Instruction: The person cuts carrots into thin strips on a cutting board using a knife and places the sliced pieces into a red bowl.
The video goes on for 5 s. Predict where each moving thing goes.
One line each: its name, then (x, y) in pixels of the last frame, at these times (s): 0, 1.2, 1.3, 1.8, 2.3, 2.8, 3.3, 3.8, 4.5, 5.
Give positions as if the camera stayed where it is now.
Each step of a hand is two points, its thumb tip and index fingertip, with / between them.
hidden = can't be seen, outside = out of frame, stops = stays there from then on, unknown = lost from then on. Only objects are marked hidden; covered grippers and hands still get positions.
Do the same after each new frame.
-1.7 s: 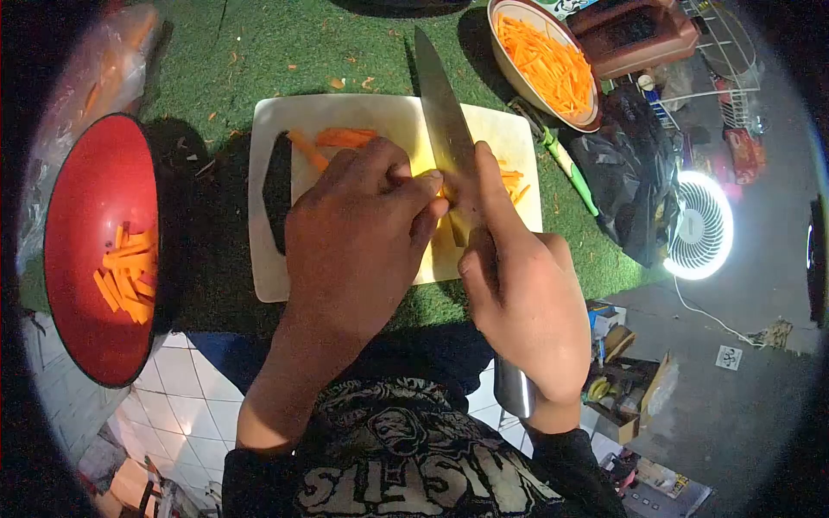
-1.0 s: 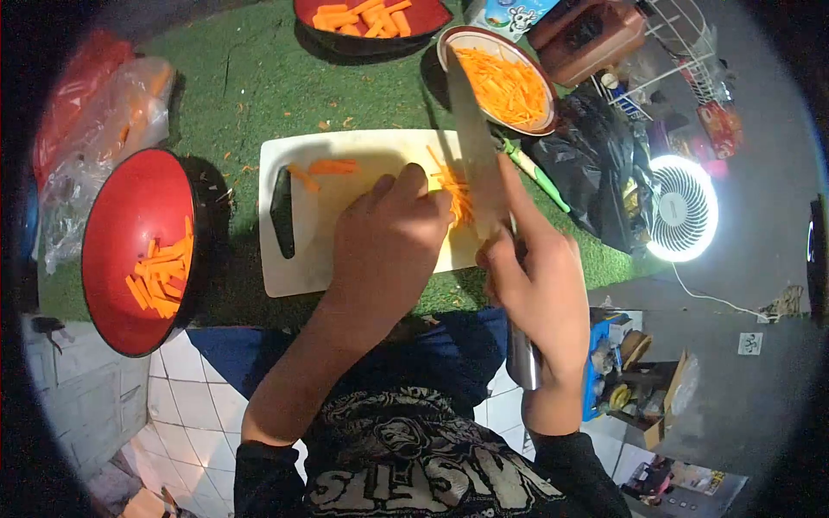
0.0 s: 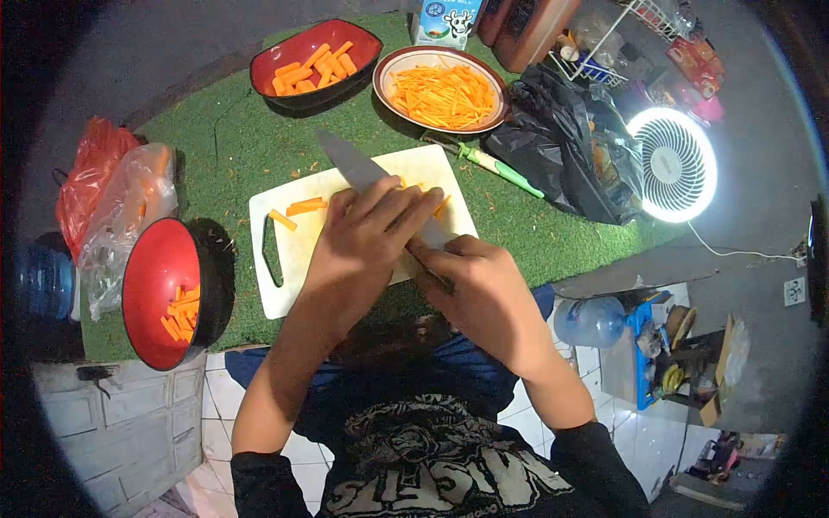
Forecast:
large steel chef's knife: (417, 223) (454, 196) (448, 199) (452, 204) (451, 207) (409, 238) (396, 223) (382, 225) (379, 205) (375, 217)
carrot slice: (304, 210) (304, 210) (304, 210) (317, 202) (349, 217) (368, 251) (378, 243) stops
left hand: (401, 241)/(434, 194) (287, 219)/(288, 184) (305, 221)/(304, 196) (311, 210)/(309, 199) (338, 234)/(337, 205) (348, 267)/(346, 233) (375, 253)/(365, 227) (377, 256)/(368, 234) (375, 256)/(368, 242) (374, 257)/(368, 249)
right hand: (432, 279)/(417, 259) (471, 259)/(467, 200) (472, 262)/(465, 200) (477, 267)/(471, 208) (480, 264)/(467, 209) (442, 289)/(428, 224) (429, 274)/(410, 202) (417, 288)/(401, 204) (412, 254)/(386, 184) (411, 279)/(383, 200)

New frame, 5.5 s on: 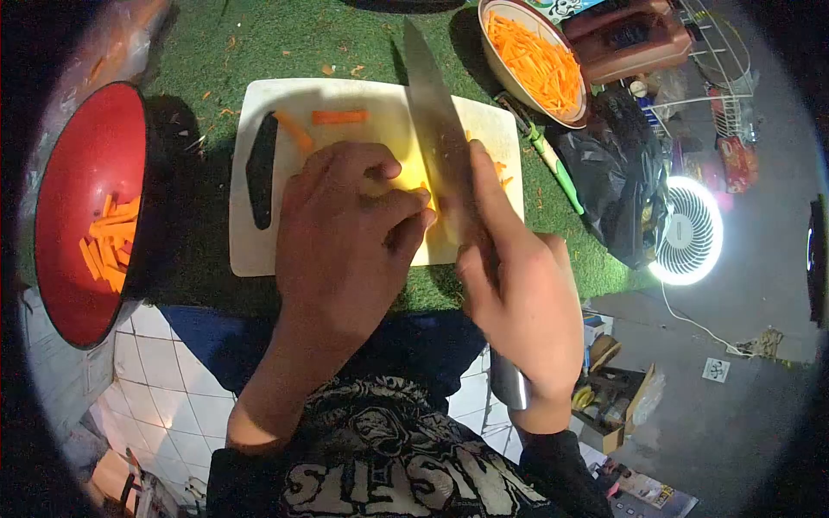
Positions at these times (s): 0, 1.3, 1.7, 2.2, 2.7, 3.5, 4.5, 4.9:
large steel chef's knife: (451, 172) (446, 177) (435, 167) (460, 206) (459, 182) (463, 224) (486, 216) (482, 191)
carrot slice: (339, 118) (339, 118) (339, 118) (339, 118) (339, 118) (352, 118) (395, 209) (414, 183)
left hand: (415, 222)/(411, 203) (413, 218)/(410, 199) (407, 223)/(404, 204) (414, 219)/(412, 202) (410, 236)/(449, 185) (342, 133)/(353, 106) (382, 237)/(397, 197) (418, 208)/(412, 171)
right hand: (475, 247)/(477, 145) (463, 261)/(469, 154) (452, 257)/(465, 152) (473, 298)/(499, 190) (457, 294)/(467, 220) (479, 313)/(487, 224) (501, 271)/(508, 200) (487, 263)/(504, 170)

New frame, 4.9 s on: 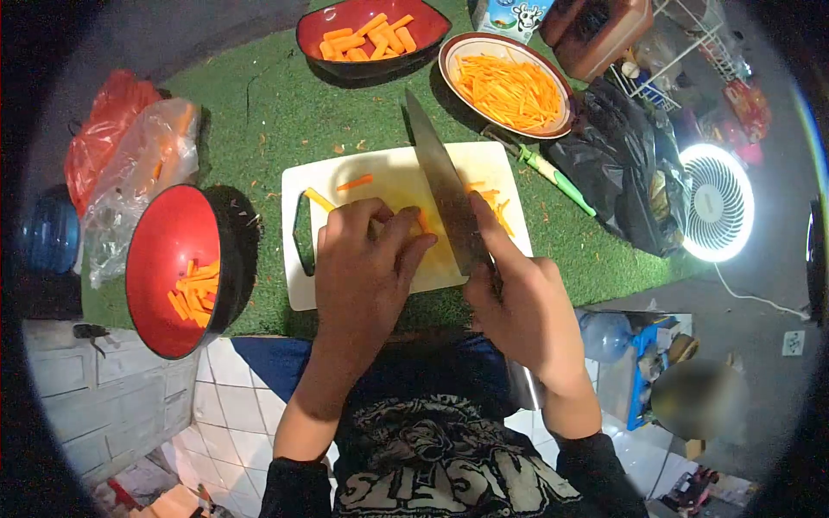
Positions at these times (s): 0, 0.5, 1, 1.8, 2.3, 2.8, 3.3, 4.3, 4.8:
large steel chef's knife: (460, 220) (439, 219) (435, 227) (422, 202) (427, 205) (417, 185) (446, 204) (456, 209) (442, 260)
left hand: (422, 244)/(410, 216) (417, 245)/(404, 214) (414, 242)/(405, 218) (414, 245)/(407, 215) (416, 244)/(409, 216) (410, 240)/(407, 221) (407, 241)/(400, 212) (355, 214)/(393, 159) (340, 196)/(340, 178)
right hand: (479, 278)/(473, 199) (465, 291)/(456, 198) (463, 319)/(457, 216) (442, 272)/(436, 181) (456, 274)/(439, 184) (434, 239)/(427, 158) (464, 254)/(471, 177) (475, 293)/(465, 231) (471, 306)/(452, 244)

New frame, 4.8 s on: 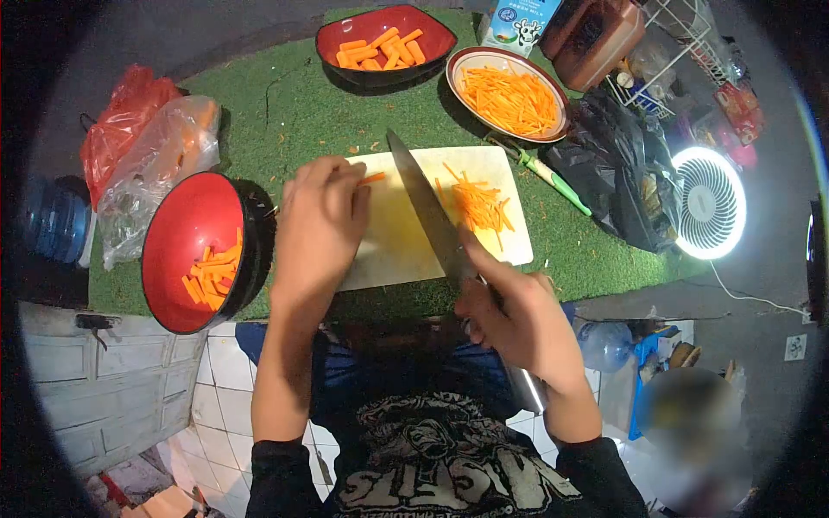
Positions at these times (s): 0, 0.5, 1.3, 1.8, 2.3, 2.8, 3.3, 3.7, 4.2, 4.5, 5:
large steel chef's knife: (448, 246) (502, 220) (486, 224) (484, 229) (483, 226) (468, 224) (472, 203) (469, 217) (460, 224) (452, 219) (458, 200)
tapered carrot slice: (372, 179) (397, 211) (403, 207) (407, 205) (399, 221) (408, 215) (440, 206) (439, 202) (440, 201) (438, 200) (436, 207)
left hand: (356, 189)/(357, 173) (384, 224)/(383, 211) (382, 301)/(391, 272) (409, 216)/(406, 202) (398, 203)/(396, 198) (407, 227)/(405, 204) (440, 228)/(430, 192) (432, 214)/(424, 190) (437, 212)/(431, 193) (433, 212)/(430, 195) (428, 213)/(426, 195)
right hand: (474, 290)/(458, 231) (524, 271)/(518, 211) (508, 272)/(504, 215) (504, 279)/(502, 215) (503, 281)/(500, 215) (492, 277)/(489, 211) (485, 249)/(492, 196) (485, 274)/(489, 201) (472, 291)/(478, 209) (466, 303)/(473, 219) (468, 258)/(472, 175)

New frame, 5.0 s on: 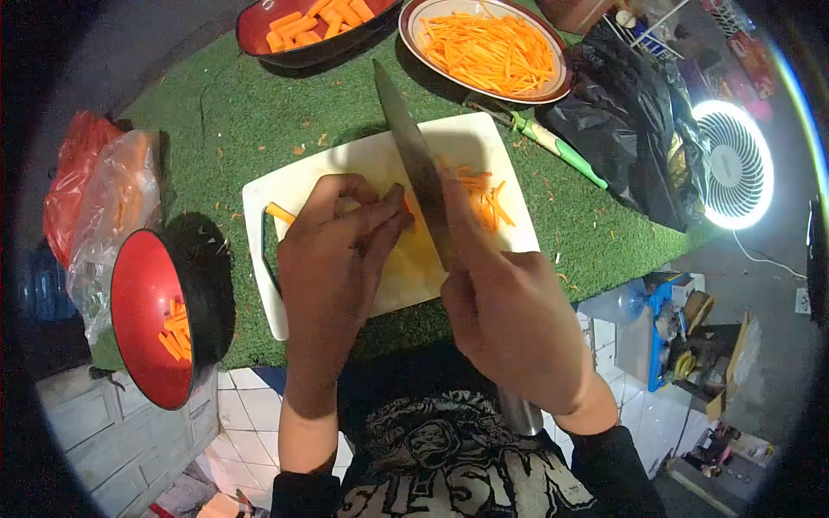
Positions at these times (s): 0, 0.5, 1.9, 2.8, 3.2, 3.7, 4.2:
large steel chef's knife: (433, 207) (443, 218) (450, 263) (447, 267) (510, 338) (475, 266) (451, 264)
left hand: (399, 221)/(393, 197) (402, 218)/(395, 185) (405, 214)/(398, 199) (406, 216)/(392, 204) (406, 219)/(393, 207) (369, 248)/(383, 197) (384, 239)/(402, 178)
right hand: (456, 281)/(447, 171) (470, 289)/(458, 186) (494, 350)/(472, 248) (485, 335)/(457, 235) (562, 421)/(540, 339) (493, 354)/(483, 283) (476, 346)/(457, 277)

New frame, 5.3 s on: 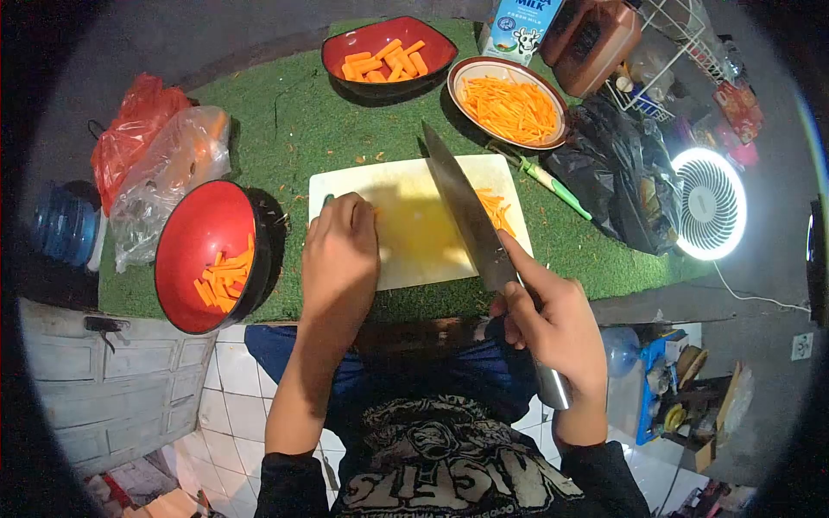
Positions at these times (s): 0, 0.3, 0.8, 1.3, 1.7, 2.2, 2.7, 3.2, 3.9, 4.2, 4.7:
large steel chef's knife: (482, 241) (491, 244) (478, 245) (448, 218) (436, 212) (431, 210) (434, 203) (424, 204) (427, 207) (424, 209) (426, 194)
short carrot slice: (376, 215) (390, 221) (415, 231) (425, 224) (421, 216) stops
left hand: (371, 219)/(362, 208) (380, 218)/(378, 202) (400, 216)/(396, 193) (417, 243)/(410, 216) (422, 244)/(412, 212) (419, 244)/(411, 216) stops
right hand: (513, 289)/(499, 235) (518, 293)/(509, 238) (508, 293)/(496, 237) (465, 275)/(458, 198) (457, 270)/(456, 193) (452, 267)/(441, 195) (459, 250)/(445, 180) (445, 256)/(434, 186) (448, 254)/(435, 179) (442, 260)/(433, 187) (440, 231)/(436, 164)

